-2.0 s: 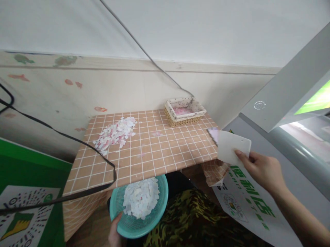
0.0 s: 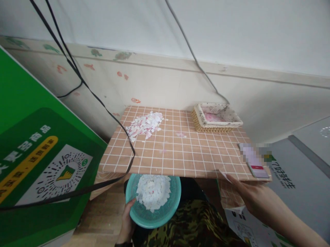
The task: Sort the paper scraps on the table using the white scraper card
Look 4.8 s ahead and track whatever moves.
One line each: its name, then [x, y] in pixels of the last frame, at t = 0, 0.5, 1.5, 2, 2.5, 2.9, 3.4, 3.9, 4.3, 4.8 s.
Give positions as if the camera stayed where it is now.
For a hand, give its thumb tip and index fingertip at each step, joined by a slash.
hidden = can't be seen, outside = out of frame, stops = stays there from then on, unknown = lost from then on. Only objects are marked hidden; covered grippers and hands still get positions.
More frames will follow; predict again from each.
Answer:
white scraper card: [225, 177] [165, 154] [172, 132] [166, 137] [158, 134] [174, 136] [181, 147] [192, 125] [180, 130] [157, 147]
right hand: [244, 188]/[229, 173] [168, 148]/[166, 144] [178, 133]/[176, 132] [173, 137]/[169, 140] [168, 133]/[162, 134] [180, 134]/[175, 137] [183, 143]/[179, 143] [192, 121]/[189, 115] [185, 130]/[182, 120] [162, 142]/[156, 135]

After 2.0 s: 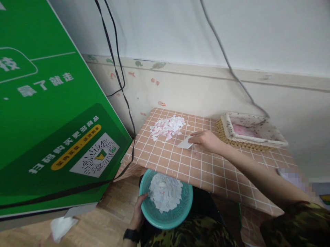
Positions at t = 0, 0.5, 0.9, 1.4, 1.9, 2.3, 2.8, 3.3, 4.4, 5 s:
white scraper card: [186, 142] [179, 138] [194, 143] [201, 155] [216, 135] [202, 138] [177, 150] [197, 148] [181, 130] [184, 130]
right hand: [194, 144]/[189, 146] [189, 138]/[183, 139] [202, 142]/[195, 144] [204, 152]/[200, 151] [217, 131]/[214, 124] [208, 139]/[205, 128] [183, 147]/[177, 139] [202, 144]/[198, 138] [187, 128]/[183, 128] [191, 127]/[185, 127]

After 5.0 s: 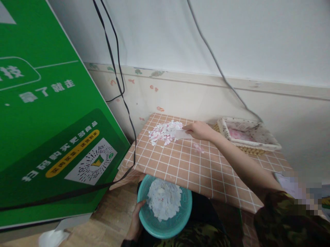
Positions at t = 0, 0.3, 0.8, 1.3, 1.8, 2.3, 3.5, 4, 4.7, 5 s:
white scraper card: [183, 134] [185, 136] [183, 141] [174, 137] [173, 138] [176, 142] [183, 146] [178, 146] [176, 145] [177, 149]
right hand: [189, 132]/[184, 132] [190, 133]/[185, 133] [192, 139]/[185, 138] [180, 136]/[175, 135] [178, 136]/[173, 136] [182, 138]/[178, 141] [192, 144]/[184, 145] [186, 143]/[178, 144] [183, 144]/[176, 147] [184, 147]/[178, 149]

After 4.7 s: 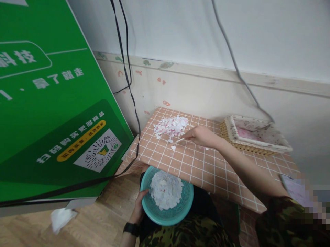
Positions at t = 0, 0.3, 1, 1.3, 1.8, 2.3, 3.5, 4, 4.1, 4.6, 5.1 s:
white scraper card: [182, 139] [182, 144] [180, 140] [178, 141] [179, 145] [183, 147] [182, 146] [188, 150] [190, 149] [188, 146] [192, 152]
small white paper scrap: [173, 148] [173, 148] hidden hidden hidden hidden hidden [182, 154] [183, 154] [182, 154] [181, 158]
right hand: [189, 139]/[182, 141] [190, 142]/[184, 144] [189, 139]/[183, 139] [186, 139]/[181, 138] [187, 143]/[179, 143] [190, 144]/[185, 146] [191, 143]/[186, 144] [197, 146]/[190, 148] [199, 146]/[191, 148] [199, 145]/[191, 144] [199, 150]/[191, 149]

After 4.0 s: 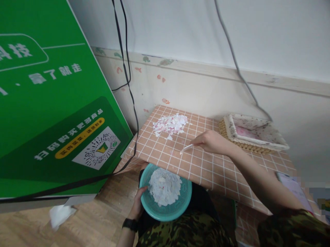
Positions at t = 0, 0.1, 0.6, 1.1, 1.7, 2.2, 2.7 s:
white scraper card: [188, 148] [189, 147] [187, 144] [191, 150] [185, 155] [184, 161] [176, 163]
small white paper scrap: [181, 152] [182, 152] [182, 152] [180, 156] [181, 159] [173, 165] hidden
right hand: [196, 144]/[189, 146] [198, 144]/[190, 145] [198, 142]/[190, 142] [198, 148]/[190, 146] [196, 157]/[188, 154] [196, 164]/[187, 159] [186, 176]/[178, 163]

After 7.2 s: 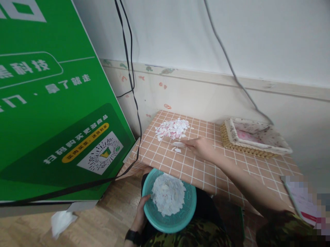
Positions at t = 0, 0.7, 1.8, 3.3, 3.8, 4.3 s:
white scraper card: [178, 144] [189, 156] [192, 169] [177, 156] [177, 176] [210, 142]
small clump of white paper scraps: [177, 150] [182, 161] [178, 166] [176, 165] hidden hidden
right hand: [188, 146]/[180, 142] [197, 157]/[192, 150] [201, 171]/[195, 163] [189, 163]/[180, 155] [189, 178]/[181, 170] [216, 135]/[214, 131]

